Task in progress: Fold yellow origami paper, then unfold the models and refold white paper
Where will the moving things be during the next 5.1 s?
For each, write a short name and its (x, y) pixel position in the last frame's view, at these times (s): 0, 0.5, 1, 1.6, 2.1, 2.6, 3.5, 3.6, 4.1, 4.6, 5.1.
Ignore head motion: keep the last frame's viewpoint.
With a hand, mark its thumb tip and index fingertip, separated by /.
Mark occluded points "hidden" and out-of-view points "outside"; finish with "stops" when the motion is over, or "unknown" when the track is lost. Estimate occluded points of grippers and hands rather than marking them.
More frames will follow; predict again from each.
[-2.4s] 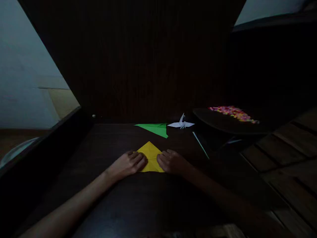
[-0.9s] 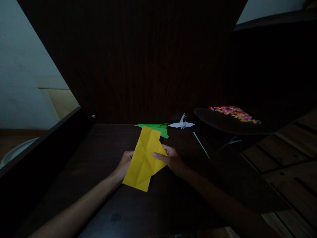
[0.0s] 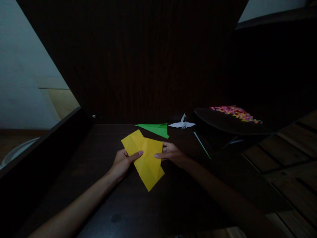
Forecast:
yellow origami paper: (145, 159) (145, 156) (145, 159) (148, 159) (148, 159) (148, 159) (148, 157) (147, 154) stops
left hand: (145, 153)/(144, 149) (135, 146)/(133, 144) (131, 160)/(126, 145) (135, 167)/(148, 163) (143, 176)/(148, 164) (144, 176)/(149, 164) (138, 170)/(150, 158) (136, 168)/(149, 156) (139, 160)/(148, 151) (141, 159)/(148, 150) (139, 161)/(149, 162)
right hand: (154, 158)/(152, 147) (158, 168)/(152, 155) (163, 159)/(161, 145) (165, 160)/(155, 159) (161, 170)/(153, 163) (156, 175)/(153, 163) (155, 170)/(153, 163) (156, 168)/(153, 162) (153, 162)/(149, 155) (151, 160)/(147, 152) (151, 161)/(147, 151)

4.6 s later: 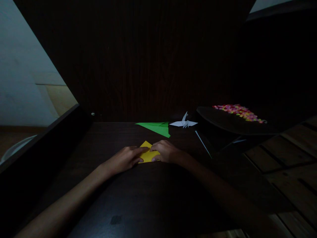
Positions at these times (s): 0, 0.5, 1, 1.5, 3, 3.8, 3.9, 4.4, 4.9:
yellow origami paper: (148, 153) (148, 152) (150, 152) (151, 154) (148, 170) (146, 168) (145, 169) (149, 156) (150, 154)
left hand: (142, 159)/(149, 150) (139, 161)/(150, 162) (137, 163)/(154, 161) (138, 165)/(154, 162) (156, 184)/(158, 160) (151, 198)/(159, 172) (147, 194)/(156, 171) (133, 168)/(139, 146) (139, 163)/(142, 147)
right hand: (152, 160)/(148, 151) (152, 161)/(148, 151) (155, 163)/(153, 148) (166, 157)/(165, 148) (154, 151)/(150, 147) (155, 151)/(152, 148) (156, 152)/(154, 149) (164, 158)/(167, 157) (163, 160)/(162, 152)

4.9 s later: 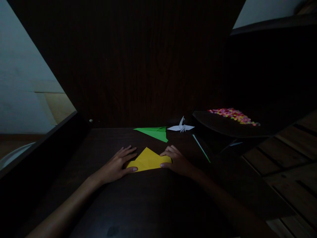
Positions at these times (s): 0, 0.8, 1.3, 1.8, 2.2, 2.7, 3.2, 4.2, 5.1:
yellow origami paper: (148, 160) (149, 160) (149, 158) (149, 158) (149, 161) (149, 167) (149, 171) (149, 170) (148, 173)
left hand: (137, 170)/(140, 153) (138, 170)/(140, 156) (136, 166)/(138, 161) (133, 163)/(135, 164) (131, 166)/(135, 165) (130, 166)/(133, 168) (130, 166)/(132, 168) (131, 163)/(134, 161) (131, 163)/(136, 155)
right hand: (161, 166)/(160, 158) (162, 166)/(162, 159) (162, 164)/(165, 163) (164, 162)/(165, 163) (167, 164)/(166, 165) (169, 164)/(166, 166) (167, 164)/(167, 166) (167, 164)/(164, 161) (166, 163)/(161, 160)

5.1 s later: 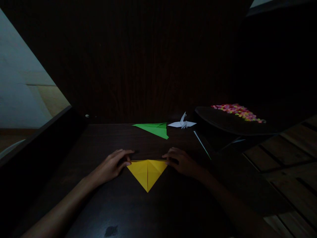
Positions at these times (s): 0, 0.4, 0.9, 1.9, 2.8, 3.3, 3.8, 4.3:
yellow origami paper: (148, 173) (148, 173) (148, 173) (148, 174) (149, 168) (147, 157) stops
left hand: (129, 162)/(134, 153) (129, 164)/(133, 165) (127, 177)/(133, 169) (139, 186)/(138, 170) (137, 172)/(146, 161) (135, 164)/(138, 151) (134, 159)/(132, 148) (134, 161)/(135, 152)
right hand: (166, 161)/(162, 158) (167, 162)/(161, 163) (172, 171)/(163, 165) (160, 182)/(161, 169) (164, 165)/(158, 163) (164, 161)/(160, 158) (166, 159)/(165, 154) (167, 159)/(165, 155)

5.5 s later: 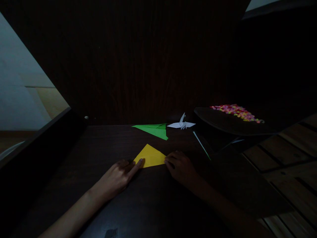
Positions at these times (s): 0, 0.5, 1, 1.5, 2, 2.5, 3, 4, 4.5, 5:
left hand: (129, 173)/(145, 161) (132, 176)/(144, 166) (133, 170)/(139, 157) (135, 171)/(140, 157) (134, 171)/(140, 159) (131, 167)/(139, 159) (129, 169)/(140, 161) (136, 170)/(141, 160) stops
right hand: (167, 161)/(163, 164) (170, 167)/(166, 170) (166, 161)/(165, 165) (165, 161)/(165, 164) (166, 163)/(164, 165) (163, 163)/(160, 163) (161, 164)/(160, 165) (158, 163)/(159, 163) (161, 163)/(155, 159) (160, 165)/(155, 162)

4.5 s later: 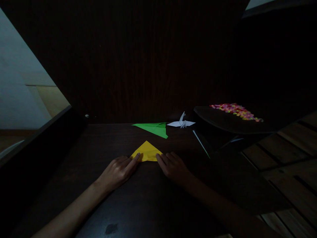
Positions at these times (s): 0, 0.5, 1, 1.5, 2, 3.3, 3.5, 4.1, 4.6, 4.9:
left hand: (135, 165)/(141, 155) (136, 165)/(141, 155) (135, 162)/(139, 153) (131, 158)/(133, 149) (130, 156)/(133, 153) (132, 156)/(133, 153) (134, 157)/(134, 154) (143, 163)/(142, 161) (148, 171)/(150, 165) (149, 174)/(150, 164)
right hand: (161, 161)/(155, 157) (160, 162)/(155, 159) (161, 163)/(158, 163) (162, 164)/(160, 165) (161, 163)/(158, 163) (166, 158)/(161, 155) (166, 160)/(160, 157) (161, 170)/(156, 166) (155, 174)/(151, 169) (151, 176)/(147, 170)

